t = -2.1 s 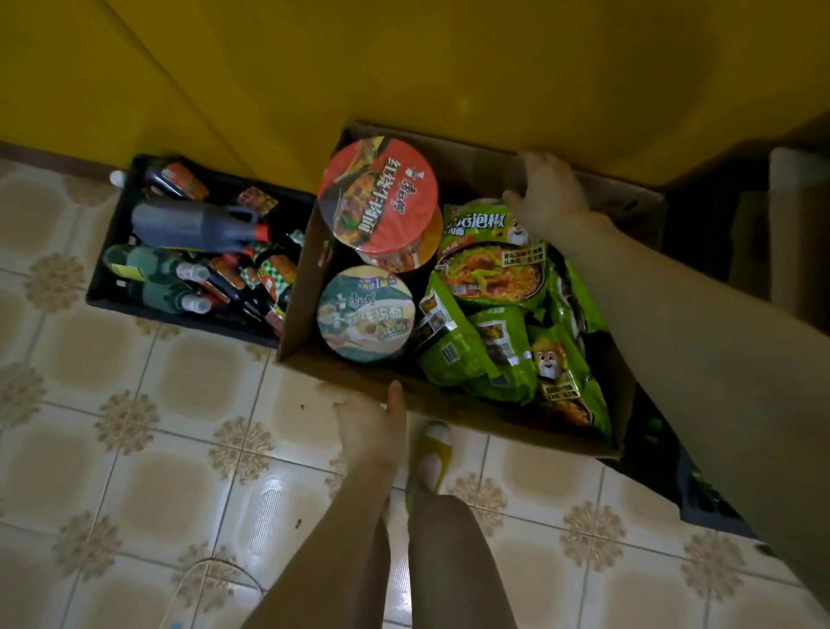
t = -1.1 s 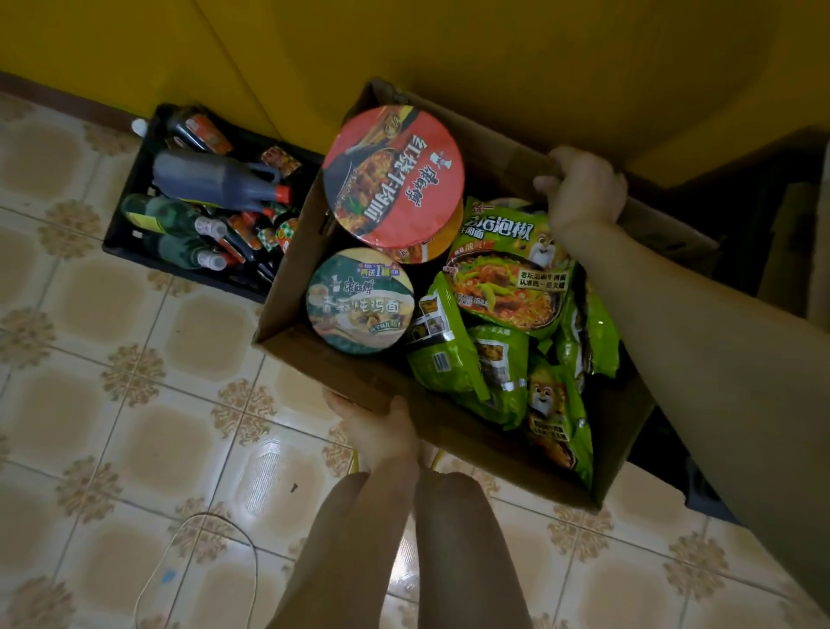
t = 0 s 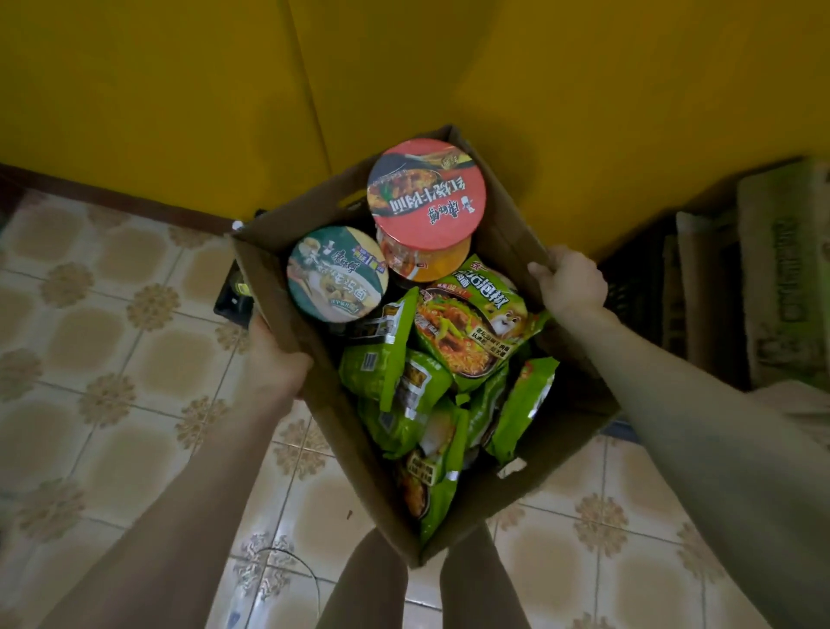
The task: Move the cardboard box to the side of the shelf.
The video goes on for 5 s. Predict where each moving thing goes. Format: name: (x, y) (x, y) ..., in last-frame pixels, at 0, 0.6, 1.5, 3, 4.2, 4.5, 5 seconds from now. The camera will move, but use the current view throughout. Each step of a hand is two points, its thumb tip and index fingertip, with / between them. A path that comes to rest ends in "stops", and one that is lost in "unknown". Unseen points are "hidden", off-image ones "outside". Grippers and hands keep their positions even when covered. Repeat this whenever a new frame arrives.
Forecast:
open cardboard box: (428, 344) (478, 470) outside outside outside outside outside
left hand: (306, 358)/(286, 316) (306, 353)/(297, 316) outside outside outside outside outside
right hand: (535, 259)/(545, 257) (678, 415)/(673, 418) outside unknown

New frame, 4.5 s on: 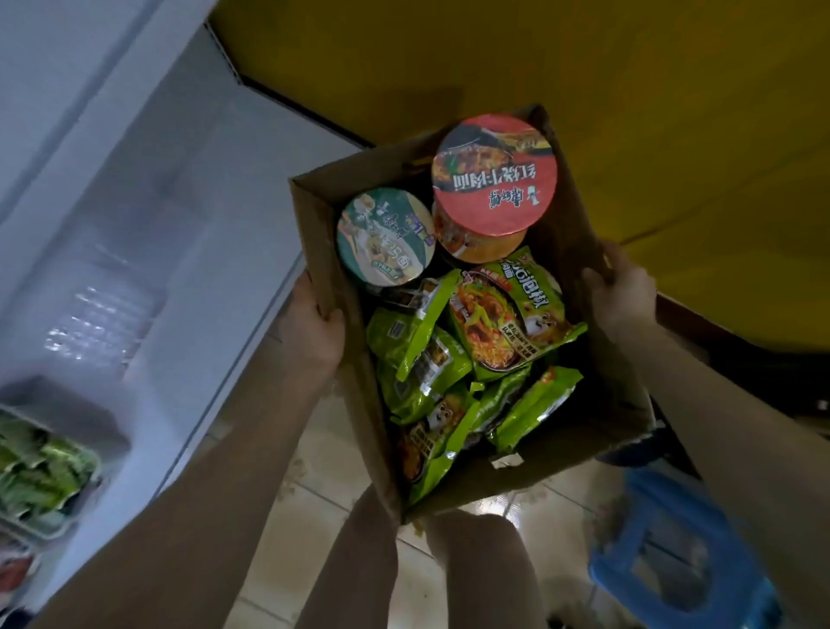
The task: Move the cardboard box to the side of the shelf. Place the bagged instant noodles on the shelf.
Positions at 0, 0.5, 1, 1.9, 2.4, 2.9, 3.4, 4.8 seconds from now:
open cardboard box: (467, 314) (450, 286) (449, 258) (444, 247) (458, 243) stops
green instant noodle bag: (409, 324) (409, 324) (409, 324) (409, 324) (409, 324) (409, 324) (440, 265) (19, 324)
green instant noodle bag: (437, 441) (437, 441) (437, 441) (437, 441) (437, 441) (437, 441) (504, 289) hidden
left hand: (334, 310)/(314, 271) (362, 309)/(347, 288) (383, 299)/(365, 284) (409, 315)/(394, 303) (435, 312)/(416, 307) (458, 286)/(424, 269) (457, 287)/(447, 284) outside/(19, 406)
right hand: (589, 268)/(599, 238) (520, 237)/(521, 217) (501, 200)/(495, 181) (552, 267)/(557, 272) (570, 243)/(567, 244) (538, 255)/(540, 258) (495, 307)/(508, 300) (432, 246)/(434, 223)

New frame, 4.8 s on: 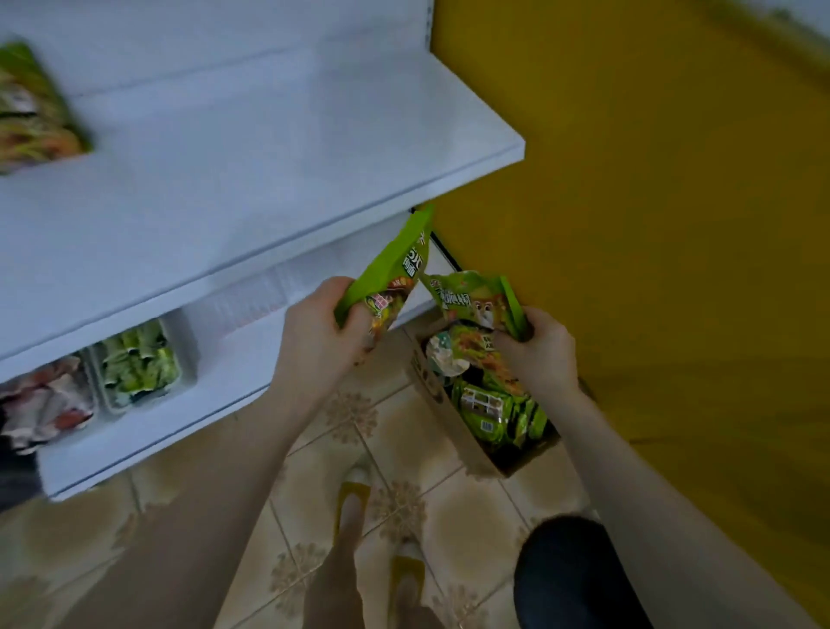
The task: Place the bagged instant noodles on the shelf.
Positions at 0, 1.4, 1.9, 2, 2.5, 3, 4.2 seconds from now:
green instant noodle bag: (389, 275) outside outside outside outside (13, 185) (132, 161)
green instant noodle bag: (477, 324) (108, 99) (122, 98) (122, 97) (126, 86) (125, 85) (117, 85)
left hand: (357, 300)/(367, 294) outside outside outside outside outside (95, 206)/(80, 202)
right hand: (496, 329)/(501, 322) (129, 102)/(140, 91) (148, 101)/(161, 95) (147, 99)/(159, 94) (155, 85)/(170, 82) (151, 83)/(183, 90) (167, 134)/(155, 121)

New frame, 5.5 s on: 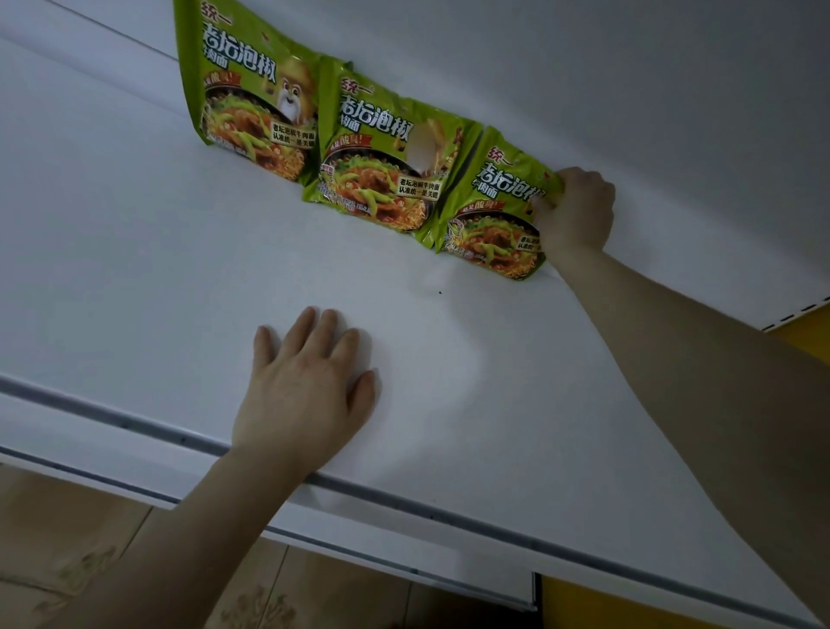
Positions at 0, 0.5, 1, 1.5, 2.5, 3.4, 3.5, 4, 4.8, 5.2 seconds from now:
left hand: (369, 370)/(343, 357) (369, 371)/(343, 355) (384, 390)/(372, 377) outside outside outside outside outside outside unknown
right hand: (539, 192)/(557, 177) (491, 212)/(497, 181) (496, 235)/(505, 218) (627, 584)/(632, 549) outside outside outside outside outside outside

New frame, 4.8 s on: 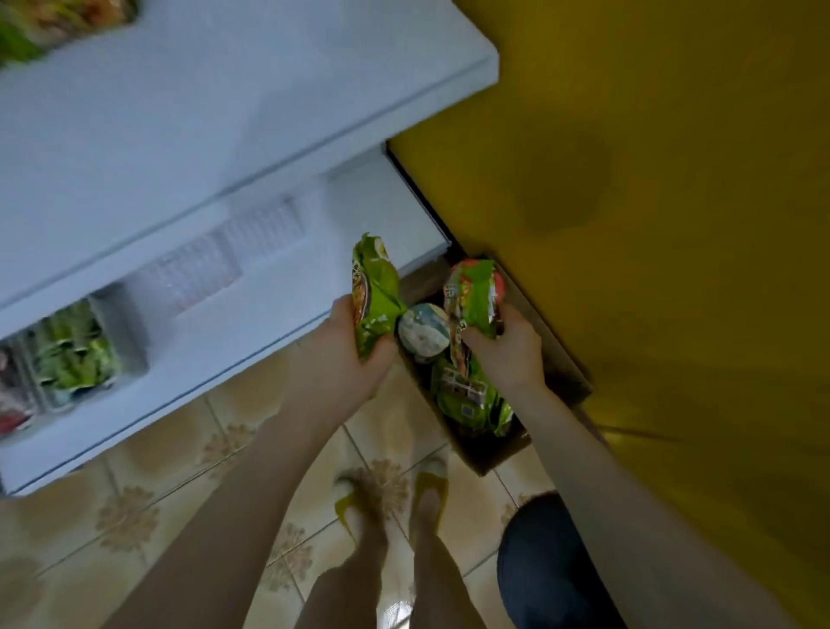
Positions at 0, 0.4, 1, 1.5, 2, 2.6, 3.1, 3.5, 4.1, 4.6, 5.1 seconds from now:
green instant noodle bag: (473, 309) (265, 264) outside outside outside outside outside outside outside outside outside
green instant noodle bag: (375, 296) (35, 316) outside outside outside outside outside outside outside outside outside
left hand: (386, 326)/(364, 304) (8, 339)/(8, 317) outside outside outside outside outside outside outside outside outside
right hand: (464, 325)/(475, 312) (261, 275)/(264, 266) outside outside outside outside outside outside outside outside outside

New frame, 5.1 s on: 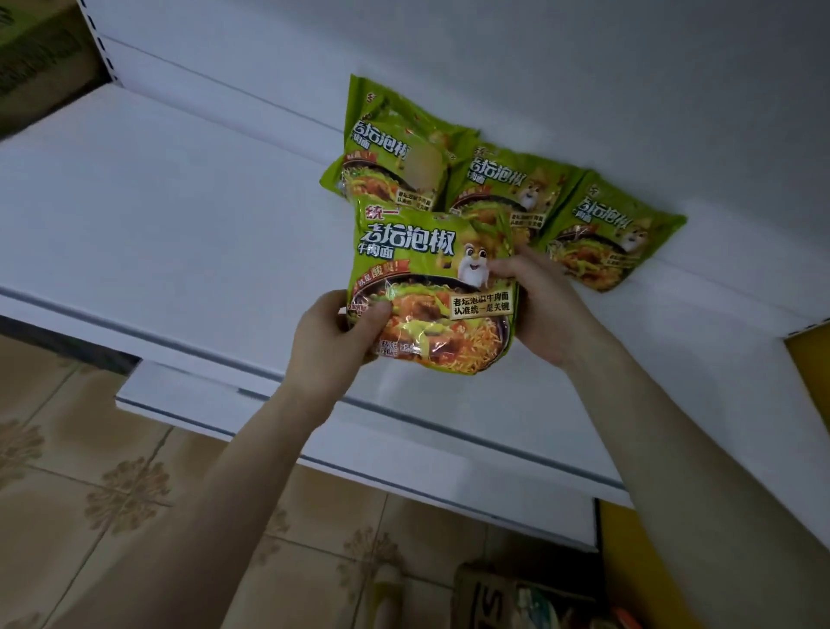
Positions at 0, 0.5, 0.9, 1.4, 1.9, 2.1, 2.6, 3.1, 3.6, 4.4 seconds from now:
green instant noodle bag: (434, 288) (517, 249) (506, 217) (495, 210) (505, 216) (505, 216) hidden hidden hidden hidden
left hand: (387, 300)/(375, 300) (465, 334)/(429, 309) (468, 351)/(433, 323) (463, 354)/(429, 335) (493, 383)/(472, 373) (537, 452)/(516, 444) outside outside outside outside
right hand: (476, 264)/(463, 240) (539, 252)/(556, 227) (519, 218)/(535, 203) (521, 211)/(537, 212) (547, 244)/(545, 251) (567, 327)/(567, 326) outside outside outside outside

